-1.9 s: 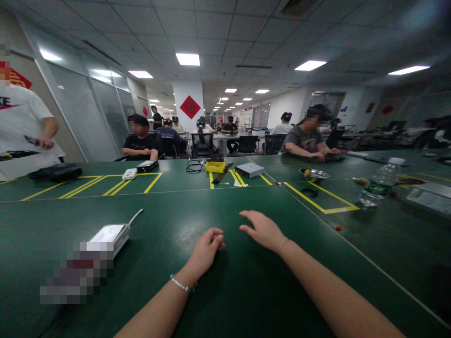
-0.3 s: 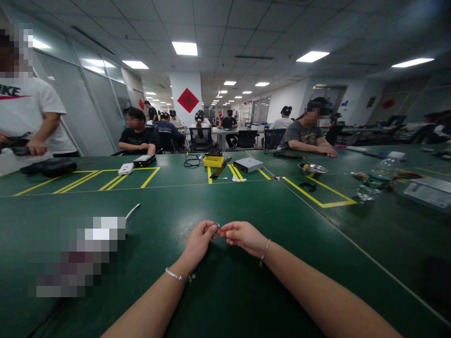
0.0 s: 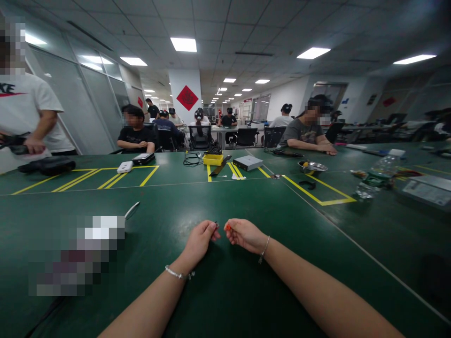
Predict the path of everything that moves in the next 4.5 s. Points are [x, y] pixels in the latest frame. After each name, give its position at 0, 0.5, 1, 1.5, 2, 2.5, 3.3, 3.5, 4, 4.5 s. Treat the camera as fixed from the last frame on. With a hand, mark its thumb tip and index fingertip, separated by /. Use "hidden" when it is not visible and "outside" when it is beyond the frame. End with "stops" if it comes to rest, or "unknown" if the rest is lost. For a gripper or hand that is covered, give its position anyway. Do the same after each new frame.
left hand: [217, 224]/[218, 233] [219, 235]/[218, 230] [220, 232]/[224, 229] [220, 233]/[221, 229] [218, 236]/[215, 232] [218, 234]/[216, 229] [220, 228]/[221, 231] [217, 225]/[222, 231] [218, 226]/[219, 223] [218, 235]/[220, 231]
right hand: [228, 221]/[225, 229] [228, 231]/[226, 225] [229, 220]/[226, 226] [229, 228]/[227, 222] [230, 217]/[228, 227] [227, 234]/[226, 226] [227, 233]/[225, 227] [227, 228]/[225, 227] stops

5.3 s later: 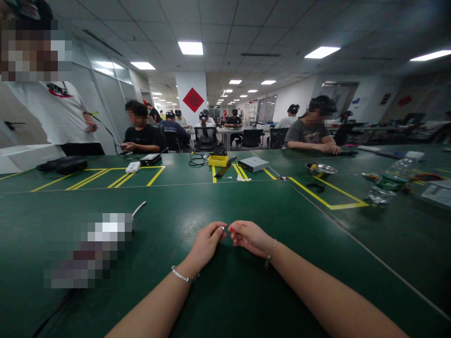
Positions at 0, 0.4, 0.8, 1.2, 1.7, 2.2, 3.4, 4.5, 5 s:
small orange-red plastic piece: [231, 229] [231, 231] [232, 229] [230, 229] [230, 227] [225, 229] hidden [347, 225] [347, 225]
small metal part: [223, 229] [222, 231] [221, 233] [221, 231] [220, 233] [219, 233] [283, 200] [343, 224] hidden
right hand: [233, 225]/[231, 231] [233, 239]/[232, 230] [233, 227]/[230, 227] [233, 234]/[229, 227] [230, 233]/[229, 226] [228, 233]/[223, 229] [286, 199]/[285, 199] [244, 226]/[239, 216] unknown

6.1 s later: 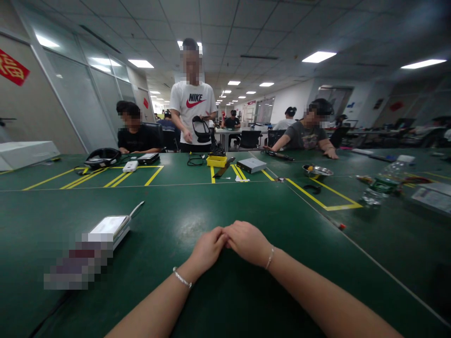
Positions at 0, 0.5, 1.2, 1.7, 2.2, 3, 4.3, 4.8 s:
small orange-red plastic piece: [342, 226] [305, 222] [264, 216] [231, 235] stops
left hand: [227, 235]/[229, 238] [226, 231]/[227, 236] [226, 240]/[227, 229] [224, 230]/[229, 230] [226, 240]/[225, 233] [226, 236]/[227, 233] [224, 233]/[223, 231] [223, 235]/[221, 232]
right hand: [228, 240]/[227, 236] [316, 213]/[321, 209] [264, 212]/[261, 209] [232, 231]/[230, 232] [233, 228]/[232, 231] [233, 234]/[231, 234] stops

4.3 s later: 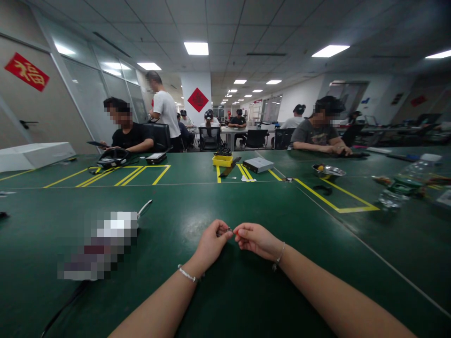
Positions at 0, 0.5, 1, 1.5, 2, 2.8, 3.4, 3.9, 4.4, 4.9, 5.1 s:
left hand: [230, 233]/[229, 231] [229, 235]/[227, 232] [229, 235]/[233, 232] [234, 242]/[239, 229] [228, 232]/[234, 227] [229, 236]/[232, 230] [226, 233]/[232, 234] [228, 236]/[233, 232] [231, 238]/[232, 235] [232, 237]/[233, 233] [232, 235]/[236, 233]

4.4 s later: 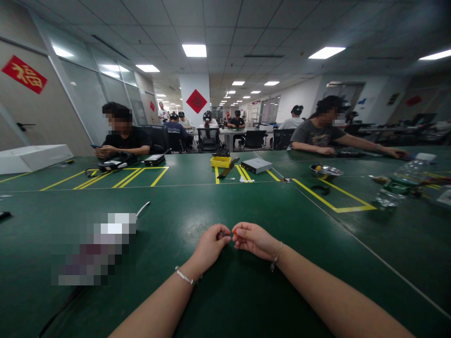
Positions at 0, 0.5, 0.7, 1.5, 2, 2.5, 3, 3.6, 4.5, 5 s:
left hand: [229, 239]/[230, 236] [230, 238]/[231, 234] [229, 236]/[234, 234] [226, 236]/[228, 232] [225, 234]/[229, 229] [228, 237]/[227, 232] [222, 230]/[227, 226] [220, 229]/[226, 225] [222, 230]/[227, 228] [226, 232]/[229, 231]

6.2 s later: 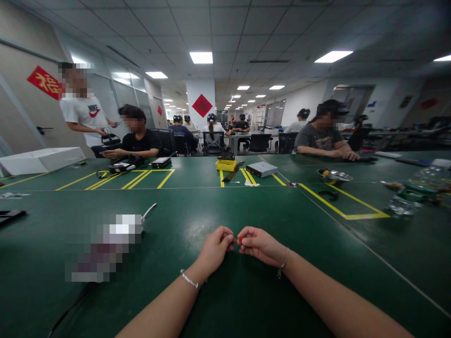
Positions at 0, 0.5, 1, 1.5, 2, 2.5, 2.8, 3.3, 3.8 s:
left hand: [232, 236]/[234, 237] [231, 236]/[234, 236] [233, 239]/[234, 234] [234, 247]/[234, 241] [235, 248]/[230, 238] [233, 244]/[236, 236] [229, 239]/[234, 232] [237, 247]/[234, 238] [236, 244]/[237, 240]
right hand: [244, 244]/[242, 237] [243, 245]/[242, 237] [243, 244]/[242, 238] [244, 240]/[243, 237] [244, 234]/[243, 236] [244, 236]/[241, 237] [244, 242]/[242, 237] [243, 235]/[241, 231] [237, 238]/[236, 237]

